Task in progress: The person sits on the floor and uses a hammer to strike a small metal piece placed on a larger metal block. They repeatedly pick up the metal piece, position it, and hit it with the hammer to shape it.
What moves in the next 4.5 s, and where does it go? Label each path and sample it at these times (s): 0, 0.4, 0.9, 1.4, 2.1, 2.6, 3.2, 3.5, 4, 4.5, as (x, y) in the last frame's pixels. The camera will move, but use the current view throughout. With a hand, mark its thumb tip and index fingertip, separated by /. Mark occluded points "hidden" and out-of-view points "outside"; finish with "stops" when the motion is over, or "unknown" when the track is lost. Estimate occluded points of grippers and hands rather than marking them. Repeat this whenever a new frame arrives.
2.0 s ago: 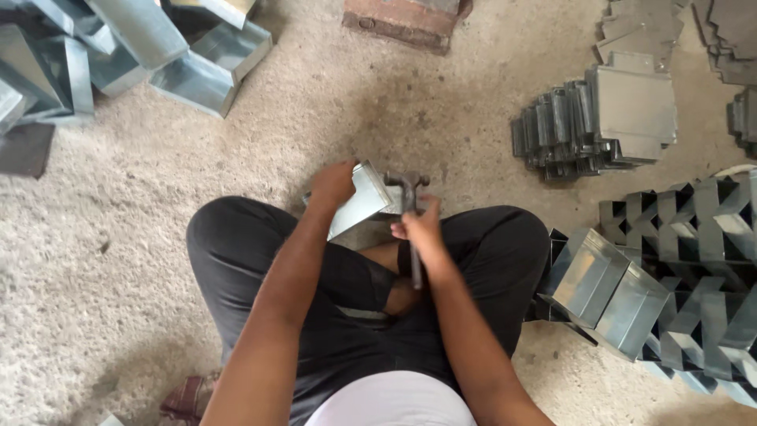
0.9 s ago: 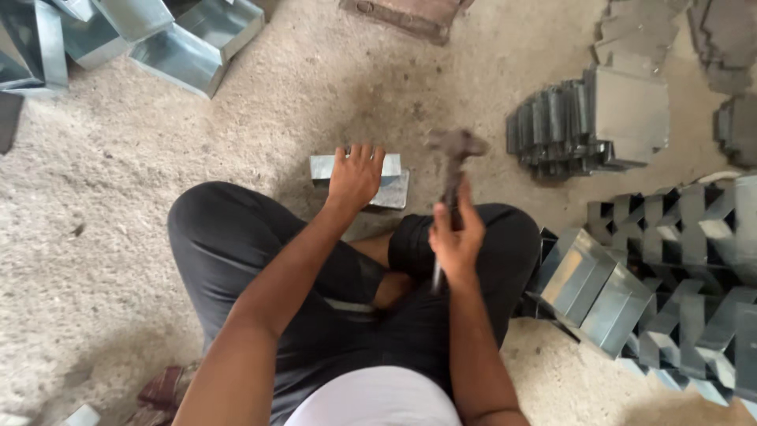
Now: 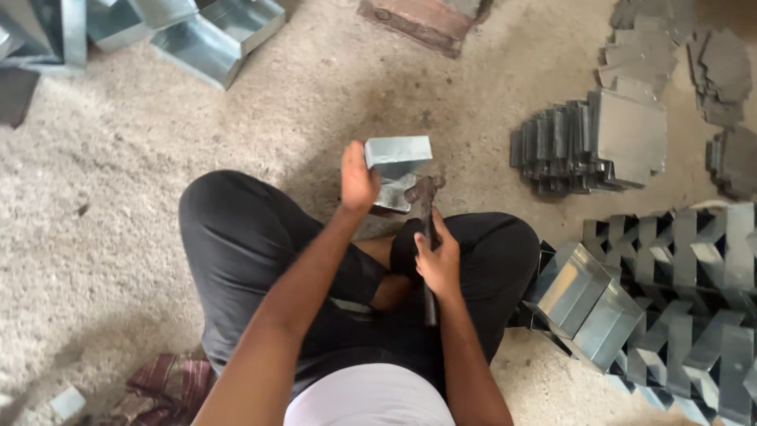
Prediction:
ball-peen hammer: (428, 237) (417, 193) (395, 200) (393, 190) (430, 222) (427, 231) (451, 229) (440, 234) (516, 241) (460, 199)
folded sheet-metal tray: (396, 156) (400, 162) (400, 162) (400, 155) (367, 174) (358, 175) (370, 187) (370, 182) (409, 150) (409, 153)
left hand: (370, 168)/(368, 149) (377, 178)/(373, 158) (376, 180)/(374, 164) (376, 179)/(371, 161) (346, 172)/(335, 141) (386, 198)/(385, 172) (397, 159)/(383, 165) (395, 156)/(382, 166) (376, 156)/(374, 148) (375, 156)/(373, 150)
right hand: (415, 233)/(430, 206) (409, 207)/(429, 162) (387, 206)/(387, 168) (392, 204)/(392, 167) (421, 219)/(436, 194) (417, 222)/(435, 201) (436, 233)/(460, 210) (429, 232)/(449, 207) (479, 273)/(532, 253) (444, 222)/(470, 192)

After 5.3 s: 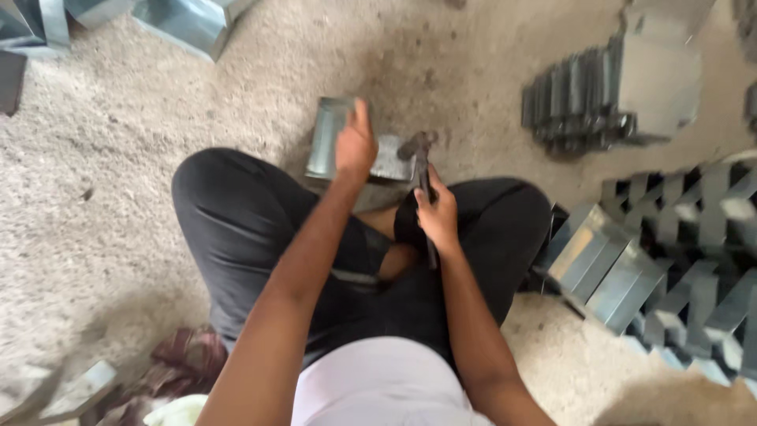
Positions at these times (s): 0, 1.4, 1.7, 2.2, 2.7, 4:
ball-peen hammer: (426, 189) (423, 189) (445, 175) (436, 169) (433, 169) (447, 181)
folded sheet-metal tray: (335, 140) (358, 168) (352, 142) (353, 143) (354, 136) (369, 162)
left hand: (363, 135)/(361, 103) (370, 139)/(375, 132) (383, 136)/(384, 126) (384, 133)/(380, 131) (386, 132)/(383, 132) (351, 127)/(350, 101)
right hand: (414, 190)/(427, 165) (414, 189)/(428, 162) (434, 181)/(457, 155) (429, 173)/(439, 137) (425, 176)/(439, 148) (437, 179)/(452, 153)

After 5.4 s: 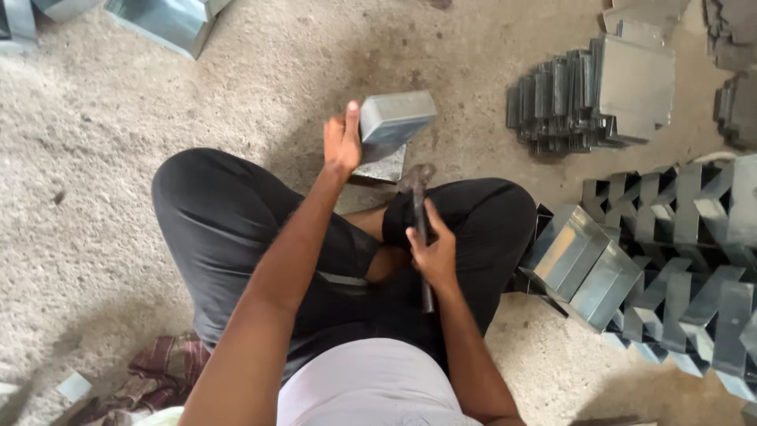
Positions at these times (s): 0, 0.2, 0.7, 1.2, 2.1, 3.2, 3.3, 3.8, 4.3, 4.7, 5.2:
ball-peen hammer: (421, 227) (395, 218) (322, 192) (414, 199) (432, 211) (433, 231) (433, 231) (397, 210) (433, 204) (429, 196) (417, 188)
folded sheet-metal tray: (394, 123) (386, 117) (388, 108) (349, 100) (297, 50) hidden hidden hidden hidden hidden hidden
folded sheet-metal tray: (568, 252) (568, 252) (568, 252) (568, 252) (568, 252) (541, 174) (463, 174) (348, 162) (358, 169) (366, 178) (364, 168)
left hand: (353, 102)/(362, 122) (349, 120)/(346, 109) (352, 118)/(351, 118) (367, 116)/(366, 111) (310, 74)/(298, 57) (345, 105)/(360, 107) (354, 121)/(373, 131) (337, 130)/(331, 119) (344, 145)/(364, 125) (356, 154)/(384, 137) (361, 152)/(384, 142)
right hand: (412, 216)/(435, 189) (406, 234)/(425, 193) (389, 200)/(397, 162) (416, 211)/(434, 182) (405, 205)/(424, 178) (554, 223)/(554, 216) (506, 216)/(497, 209) (377, 206)/(392, 191) (421, 189)/(444, 164) (415, 180)/(431, 153) (413, 190)/(424, 164)

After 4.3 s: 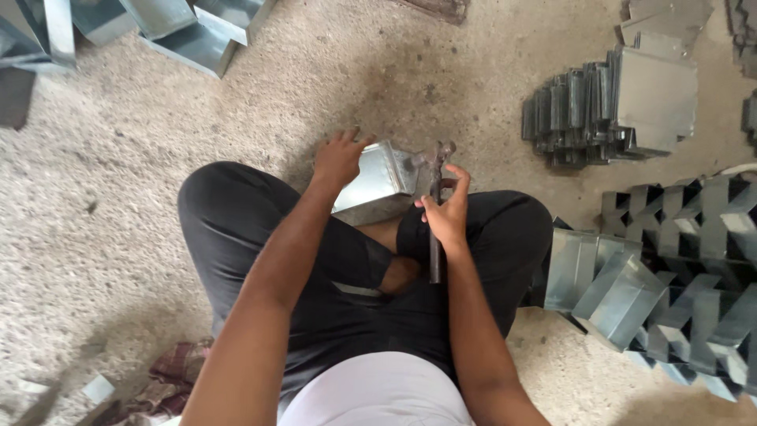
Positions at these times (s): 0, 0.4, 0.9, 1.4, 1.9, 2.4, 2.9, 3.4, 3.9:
ball-peen hammer: (436, 204) (433, 195) (421, 188) (481, 170) (436, 177) (428, 226) (349, 182) (356, 190) (440, 190)
folded sheet-metal tray: (367, 178) (375, 187) (374, 176) (362, 149) (364, 150) (404, 123) (416, 130) (417, 129) (380, 141)
left hand: (353, 153)/(373, 135) (365, 162)/(392, 146) (370, 160)/(391, 151) (377, 145)/(378, 137) (380, 145)/(380, 139) (370, 146)/(364, 123) (376, 152)/(372, 137) (377, 153)/(369, 129) (348, 142)/(346, 113)
right hand: (426, 194)/(449, 169) (421, 185)/(436, 158) (419, 194)/(429, 169) (468, 190)/(495, 159) (430, 174)/(447, 147) (422, 211)/(431, 189) (390, 166)/(397, 136) (378, 172)/(378, 147) (439, 177)/(454, 161)

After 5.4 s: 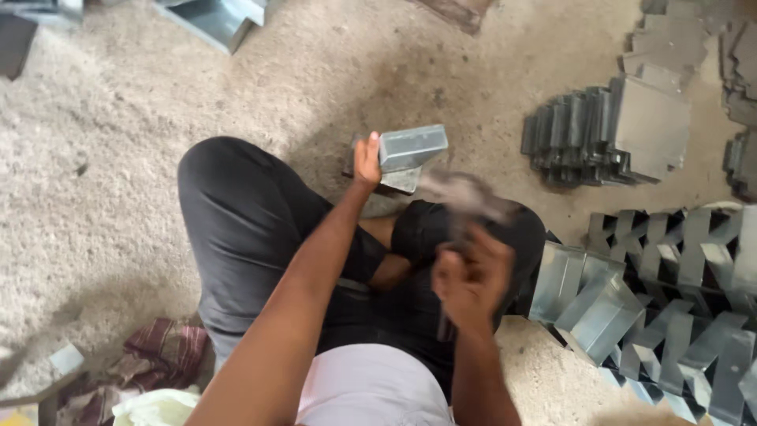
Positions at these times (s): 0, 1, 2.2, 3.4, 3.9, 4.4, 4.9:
ball-peen hammer: (459, 243) (445, 211) (442, 196) (479, 187) (455, 176) (457, 207) (396, 164)
folded sheet-metal tray: (412, 147) (416, 137) (374, 162) (377, 144) (374, 151) (404, 130) (407, 128)
left hand: (373, 132)/(377, 145) (385, 132)/(383, 147) (395, 155)/(383, 118) (390, 141)/(403, 123) (395, 143)/(395, 137) (384, 143)/(387, 120) (379, 149)/(378, 122)
right hand: (452, 252)/(478, 228) (433, 221)/(450, 193) (433, 194)/(452, 175) (469, 190)/(489, 168) (445, 178)/(460, 156) (446, 201)/(466, 177) (387, 179)/(393, 141)

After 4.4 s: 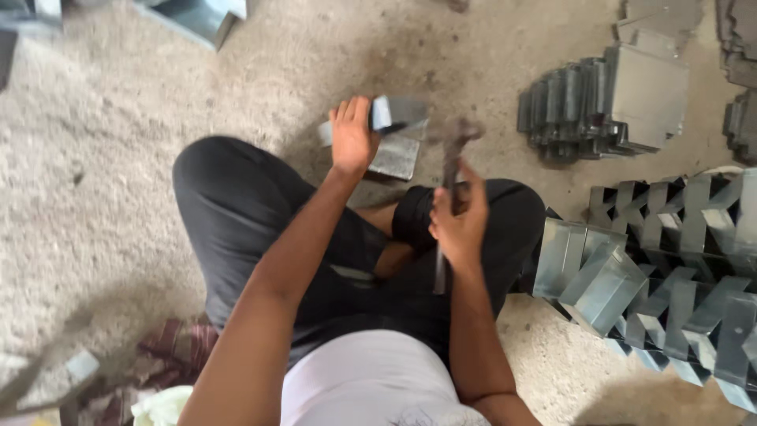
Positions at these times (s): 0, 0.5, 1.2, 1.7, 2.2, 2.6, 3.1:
ball-peen hammer: (450, 193) (382, 154) (408, 159) (467, 149) (431, 150) (440, 173) (471, 158)
folded sheet-metal tray: (390, 116) (395, 114) (399, 118) (359, 138) (357, 140) (361, 148) (404, 114)
left hand: (372, 132)/(373, 107) (368, 138)/(364, 110) (373, 133)/(371, 114) (380, 128)/(380, 124) (379, 129)/(379, 127) (382, 129)/(379, 130) (380, 135)/(362, 106)
right hand: (438, 188)/(457, 161) (374, 171)/(377, 131) (396, 163)/(404, 129) (454, 156)/(480, 131) (427, 154)/(437, 129) (431, 165)/(444, 138) (453, 192)/(489, 147)

